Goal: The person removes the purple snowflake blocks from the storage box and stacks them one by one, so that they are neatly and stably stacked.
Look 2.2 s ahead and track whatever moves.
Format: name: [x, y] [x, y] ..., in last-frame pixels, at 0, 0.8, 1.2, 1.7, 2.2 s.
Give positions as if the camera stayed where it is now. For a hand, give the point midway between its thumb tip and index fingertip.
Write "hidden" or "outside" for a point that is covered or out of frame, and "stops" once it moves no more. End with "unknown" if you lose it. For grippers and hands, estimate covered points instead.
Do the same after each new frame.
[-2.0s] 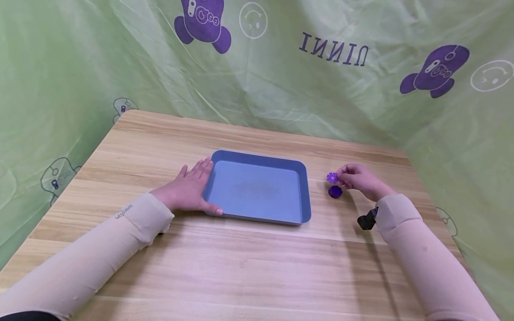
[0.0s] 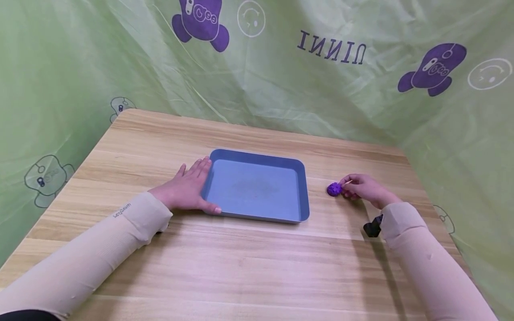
right hand: [342, 187] [338, 186] [327, 192] [329, 192] unknown

